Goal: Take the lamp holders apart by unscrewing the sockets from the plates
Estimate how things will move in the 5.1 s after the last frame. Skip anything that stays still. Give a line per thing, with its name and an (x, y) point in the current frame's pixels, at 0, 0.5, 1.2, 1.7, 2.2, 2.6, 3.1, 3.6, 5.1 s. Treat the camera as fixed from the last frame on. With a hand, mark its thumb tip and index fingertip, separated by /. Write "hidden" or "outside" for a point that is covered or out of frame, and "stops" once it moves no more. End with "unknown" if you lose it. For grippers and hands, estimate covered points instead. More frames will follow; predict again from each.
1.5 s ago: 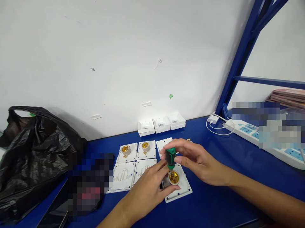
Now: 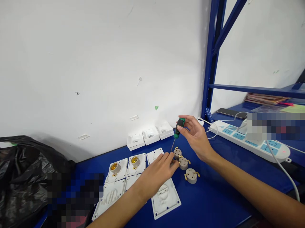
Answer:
green and black screwdriver: (177, 132) (176, 138) (173, 142) (174, 141) (174, 141) (176, 138) (172, 145) (168, 147) (151, 153)
round socket with brass insert: (135, 161) (135, 161) (135, 161) (135, 161) (135, 161) (135, 161) (135, 161) (135, 161) (118, 157)
white square plate: (136, 165) (136, 165) (136, 165) (136, 165) (136, 165) (136, 165) (136, 165) (136, 165) (126, 158)
left hand: (159, 174)/(178, 169) (170, 175)/(173, 164) (171, 170)/(171, 166) (171, 169)/(171, 165) (174, 168)/(172, 167) (170, 178)/(166, 174) (167, 203)/(163, 182) (166, 200)/(164, 178) (122, 156)/(118, 149)
right hand: (177, 126)/(178, 118) (174, 131)/(175, 123) (171, 136)/(171, 128) (172, 135)/(172, 127) (172, 135)/(172, 128) (175, 132)/(176, 124) (170, 139)/(170, 132) (169, 144)/(168, 134) (153, 154)/(152, 151)

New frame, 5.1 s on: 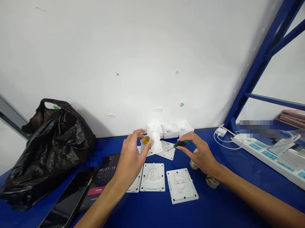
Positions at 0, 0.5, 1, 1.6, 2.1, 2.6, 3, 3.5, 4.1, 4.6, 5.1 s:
green and black screwdriver: (178, 145) (166, 144) (170, 145) (166, 138) (164, 140) (167, 144) (200, 136) (191, 155) (189, 144) (196, 141) (198, 156)
round socket with brass insert: (146, 141) (143, 140) (143, 140) (143, 140) (143, 140) (145, 141) (174, 166) (196, 213) (181, 176) (180, 179) (181, 179)
white square plate: (153, 144) (150, 142) (151, 143) (151, 143) (151, 143) (152, 145) (178, 170) (204, 215) (184, 181) (183, 184) (184, 185)
white square plate: (167, 151) (167, 151) (167, 151) (167, 151) (157, 155) (153, 157) stops
left hand: (149, 141)/(146, 133) (146, 140)/(143, 133) (147, 140)/(144, 134) (147, 140)/(144, 135) (147, 140)/(144, 135) (149, 142)/(146, 137) (176, 169)/(176, 157) outside/(205, 200) (183, 181)/(186, 168) (187, 205)/(183, 165) (183, 193)/(183, 172)
right hand: (179, 147)/(180, 143) (166, 145)/(166, 140) (169, 145)/(168, 140) (166, 139)/(165, 138) (162, 142)/(162, 141) (169, 142)/(169, 140) (202, 131)/(201, 129) (188, 147)/(187, 146) (190, 142)/(190, 141) (197, 138)/(200, 131) (196, 155)/(194, 143)

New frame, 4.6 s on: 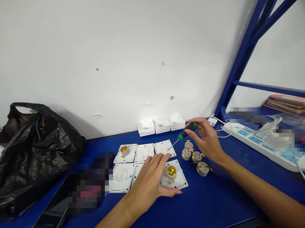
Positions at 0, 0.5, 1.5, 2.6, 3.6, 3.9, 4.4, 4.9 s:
green and black screwdriver: (185, 134) (185, 149) (179, 156) (178, 153) (177, 156) (176, 151) (173, 158) (174, 154)
left hand: (179, 195)/(174, 158) (174, 185)/(174, 165) (175, 185)/(175, 169) (176, 184)/(175, 170) (175, 183)/(175, 172) (176, 185)/(176, 170) stops
right hand: (186, 131)/(188, 124) (184, 148)/(180, 136) (182, 159)/(170, 143) (181, 154)/(169, 139) (173, 157)/(167, 149) (180, 146)/(167, 137) (175, 159)/(168, 151) (178, 151)/(168, 145)

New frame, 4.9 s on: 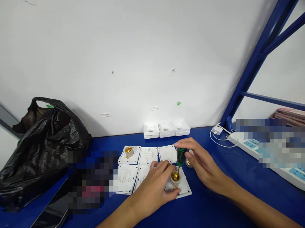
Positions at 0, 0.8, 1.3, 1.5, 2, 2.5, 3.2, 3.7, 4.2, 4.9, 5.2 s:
green and black screwdriver: (180, 158) (181, 163) (185, 160) (183, 162) (181, 165) (179, 165) (180, 161) (185, 161) (187, 165) (185, 168) (184, 169)
right hand: (184, 156)/(175, 149) (180, 169)/(175, 158) (186, 164)/(185, 150) (185, 167)/(183, 153) (183, 170)/(179, 156) (182, 172)/(175, 159) (178, 164)/(175, 152) (182, 162)/(180, 149) (180, 166)/(181, 155) (180, 169)/(180, 159) (180, 170)/(178, 162)

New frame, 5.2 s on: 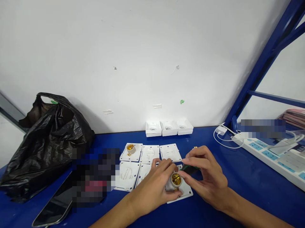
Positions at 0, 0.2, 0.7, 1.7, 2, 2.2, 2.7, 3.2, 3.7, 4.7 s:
green and black screwdriver: (188, 169) (188, 171) (188, 171) (188, 172) (188, 171) (187, 173) (176, 164) (174, 161) (179, 162) (178, 158)
right hand: (183, 170)/(182, 162) (184, 172)/(181, 166) (184, 172)/(181, 164) (185, 173)/(182, 162) (187, 173)/(182, 165) (187, 175)/(182, 168) (178, 169)/(165, 157) (176, 159)/(165, 148) (181, 167)/(171, 153) (183, 159)/(175, 149)

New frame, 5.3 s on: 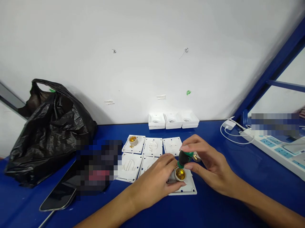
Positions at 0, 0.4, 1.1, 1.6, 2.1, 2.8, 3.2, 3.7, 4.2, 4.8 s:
green and black screwdriver: (183, 158) (184, 157) (190, 157) (189, 157) (191, 156) (184, 168) (185, 163) (184, 154) (185, 157) (192, 156)
left hand: (184, 186)/(185, 169) (185, 186)/(186, 172) (185, 185)/(186, 171) (188, 196)/(187, 170) (184, 191)/(184, 171) (185, 185)/(188, 175) (185, 183)/(186, 176) (186, 185)/(185, 171) stops
right hand: (188, 165)/(181, 150) (187, 164)/(181, 150) (194, 160)/(192, 151) (191, 165)/(192, 153) (191, 154)/(194, 147) (187, 173)/(175, 156) (187, 169)/(179, 151) (185, 163)/(179, 147) (186, 163)/(180, 149) (191, 158)/(185, 144)

